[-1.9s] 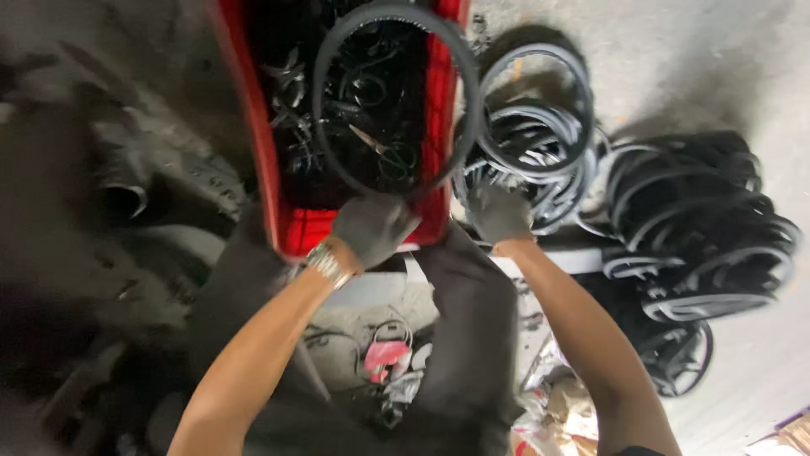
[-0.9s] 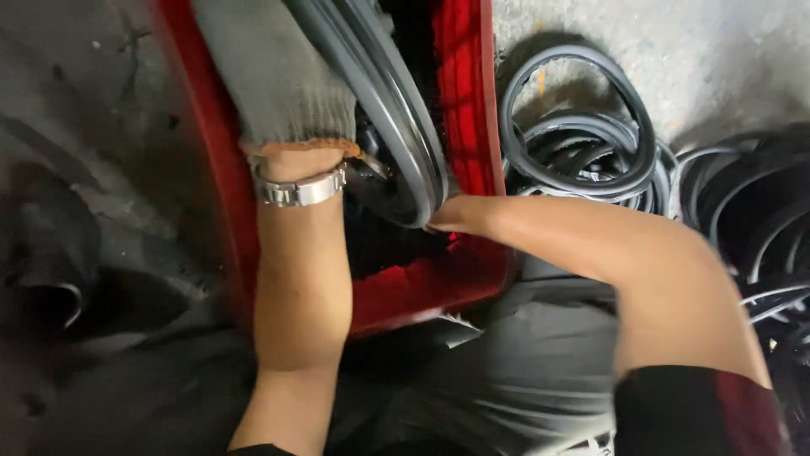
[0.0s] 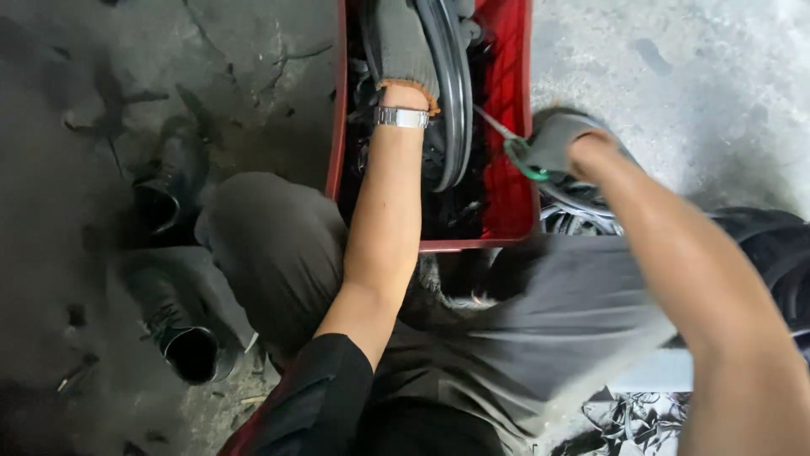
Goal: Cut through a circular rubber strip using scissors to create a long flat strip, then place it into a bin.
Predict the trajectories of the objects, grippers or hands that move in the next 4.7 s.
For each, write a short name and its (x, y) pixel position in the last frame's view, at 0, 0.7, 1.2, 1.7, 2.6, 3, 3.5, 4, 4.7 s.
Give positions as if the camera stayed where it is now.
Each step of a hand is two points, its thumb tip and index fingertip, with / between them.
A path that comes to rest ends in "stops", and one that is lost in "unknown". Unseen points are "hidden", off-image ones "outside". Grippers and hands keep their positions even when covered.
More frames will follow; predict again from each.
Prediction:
black rubber ring: (443, 76) (435, 103) (441, 101) (428, 101) (426, 75) (431, 70) (445, 64) (449, 33) (457, 72)
green-handled scissors: (513, 142) (545, 95) (568, 87) (537, 75) outside (529, 28) (510, 126) (513, 145) (487, 146)
left hand: outside (397, 7)/(469, 19) (397, 10)/(450, 27) (400, 23)/(450, 38) (433, 47)/(465, 58) (420, 52)/(475, 65) (423, 21)/(467, 6) (433, 2)/(488, 4) (448, 40)/(498, 49)
right hand: (511, 153)/(532, 154) (537, 93)/(563, 92) (552, 104)/(583, 101) (522, 106)/(552, 65) (511, 73)/(538, 26) (504, 90)/(506, 79) (495, 176)/(496, 166) (502, 194)/(514, 178) (475, 193)/(495, 170)

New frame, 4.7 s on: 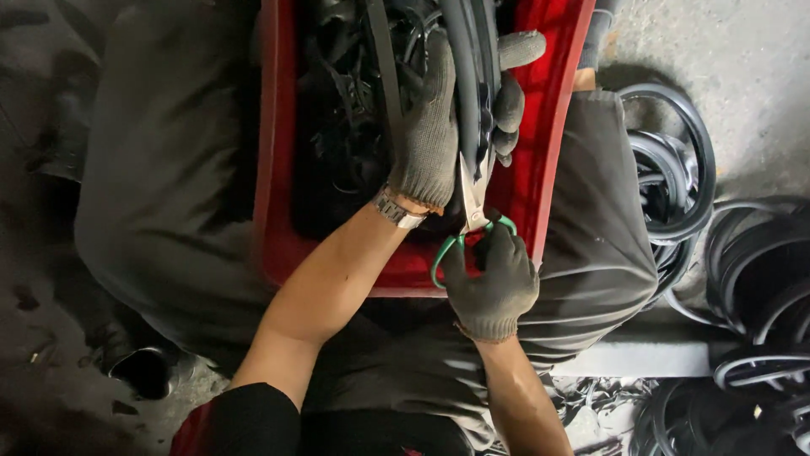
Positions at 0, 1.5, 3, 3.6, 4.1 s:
left hand: (438, 39)/(532, 45) (445, 32)/(521, 55) (445, 91)/(491, 112) (449, 91)/(500, 115) (452, 96)/(508, 117)

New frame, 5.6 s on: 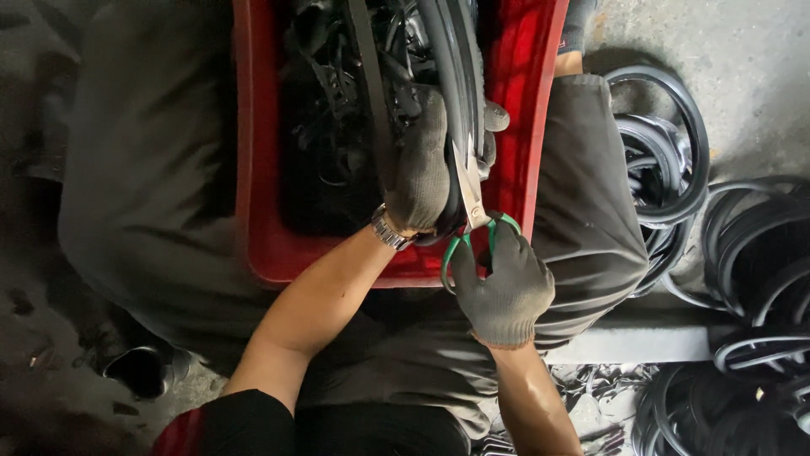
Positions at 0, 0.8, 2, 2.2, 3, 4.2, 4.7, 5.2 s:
black rubber ring: (437, 95) (439, 94) (489, 99) (485, 95) (475, 88) (455, 69) stops
green-handled scissors: (477, 218) (486, 205) (570, 210) (569, 208) (528, 218) (452, 210) (455, 202) (451, 201)
left hand: (433, 99)/(482, 105) (444, 106)/(498, 129) (567, 195)/(567, 202) (559, 189)/(553, 199) (545, 102)/(522, 26) (444, 30)/outside (451, 35)/outside (445, 34)/outside
right hand: (460, 240)/(487, 211) (472, 228)/(499, 210) (558, 220)/(554, 210) (545, 224)/(549, 214) (508, 235)/(509, 219) (438, 227)/(463, 212) stops

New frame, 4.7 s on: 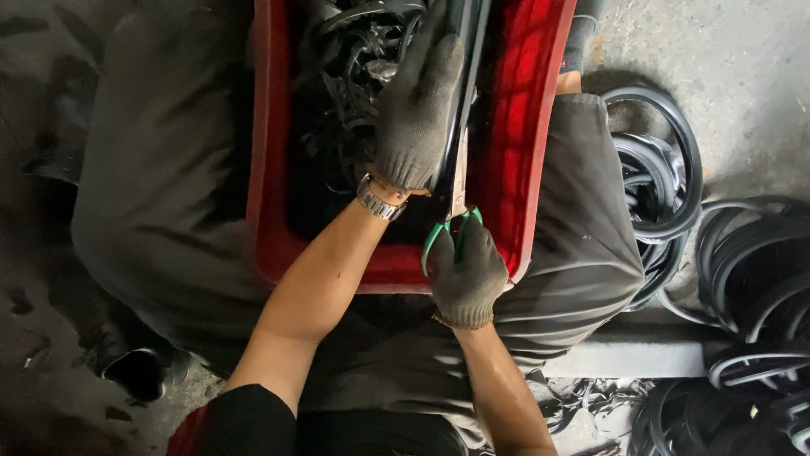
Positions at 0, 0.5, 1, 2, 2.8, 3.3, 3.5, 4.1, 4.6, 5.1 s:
black rubber ring: (461, 82) (456, 83) (472, 84) (466, 85) (467, 82) (474, 91) (482, 106) (459, 104) stops
green-handled scissors: (457, 209) (453, 208) (471, 187) (461, 195) (485, 151) (473, 202) (470, 231) (458, 239) (452, 233) (453, 226)
left hand: (450, 49)/(436, 3) (444, 48)/outside (462, 72)/(454, 22) (453, 65)/(451, 27) (463, 80)/(451, 37) (471, 100)/(461, 54) (483, 111)/(461, 45) (454, 110)/(437, 58) (450, 107)/(433, 66) (450, 112)/(435, 67)
right hand: (442, 229)/(467, 215) (438, 228)/(465, 213) (456, 207)/(475, 194) (443, 217)/(465, 208) (473, 170)/(487, 180) (474, 220)/(486, 202) (470, 248)/(478, 232) (446, 263)/(472, 241) (436, 251)/(460, 242) (438, 243)/(462, 232)

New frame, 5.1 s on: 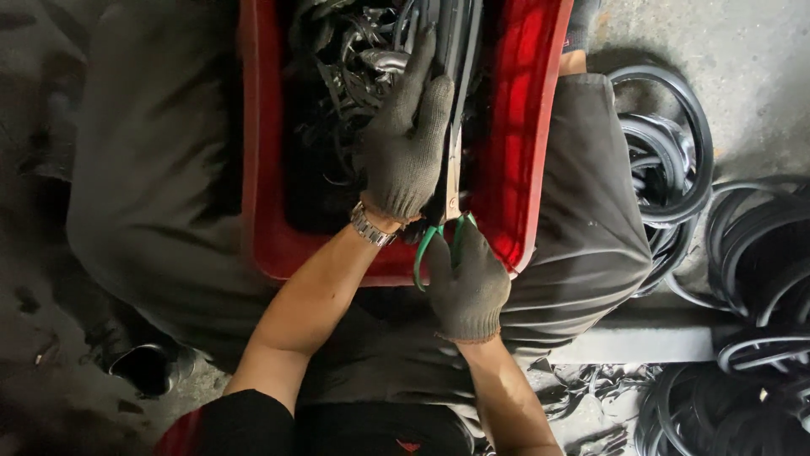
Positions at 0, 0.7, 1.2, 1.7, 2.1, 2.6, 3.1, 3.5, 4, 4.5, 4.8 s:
black rubber ring: (451, 89) (450, 95) (453, 95) (461, 101) (468, 107) (554, 96) (479, 71) (468, 80) (462, 80) (462, 75) (454, 76)
green-handled scissors: (451, 215) (459, 188) (473, 159) (488, 137) (455, 218) (487, 238) (463, 216) (457, 200) (456, 188) (466, 158) (470, 140)
left hand: (442, 96)/(426, 47) (445, 101)/(427, 49) (447, 104)/(432, 58) (460, 117)/(449, 66) (490, 38)/(475, 40) (581, 72)/(546, 48) (475, 67)/(467, 16) (460, 62)/(453, 15) (455, 68)/(445, 16) (457, 66)/(448, 20) (450, 66)/(441, 23)
right hand: (435, 234)/(460, 222) (447, 207)/(461, 211) (461, 181)/(473, 181) (484, 158)/(493, 146) (454, 236)/(461, 218) (489, 245)/(487, 231) (451, 237)/(475, 216) (438, 220)/(466, 203) (438, 207)/(458, 201) (450, 182)/(465, 181) (454, 166)/(469, 157)

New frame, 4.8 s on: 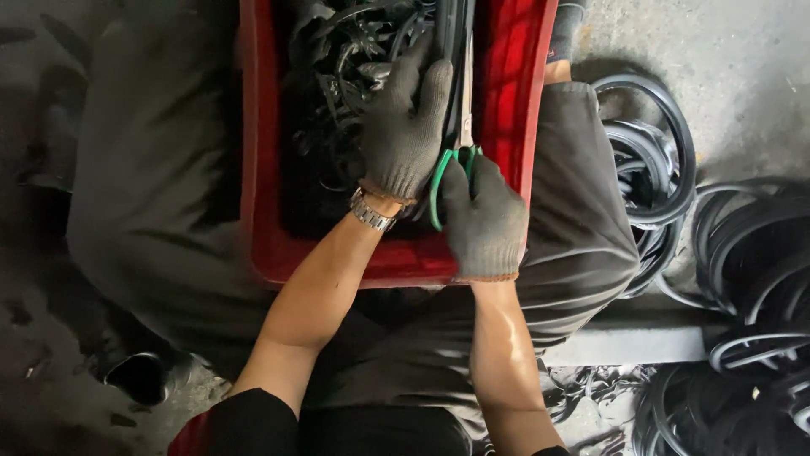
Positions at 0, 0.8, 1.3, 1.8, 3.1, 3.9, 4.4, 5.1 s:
black rubber ring: (448, 82) (458, 84) (439, 94) (507, 90) (437, 77) (443, 78) (445, 74) (459, 104)
green-handled scissors: (464, 142) (489, 113) (476, 205) (517, 213) (443, 197) (455, 164) (464, 138) (488, 180)
left hand: (444, 72)/(434, 33) (455, 89)/(445, 59) (458, 34)/(442, 43) (515, 32)/(523, 14) (424, 65)/(420, 15) (434, 68)/(420, 20) (437, 72)/(419, 26) (445, 78)/(447, 67)
right hand: (450, 167)/(464, 159) (481, 133)/(490, 132) (476, 229)/(476, 212) (510, 235)/(502, 220) (427, 218)/(455, 196) (442, 187)/(459, 187) (453, 162)/(467, 161) (490, 201)/(484, 195)

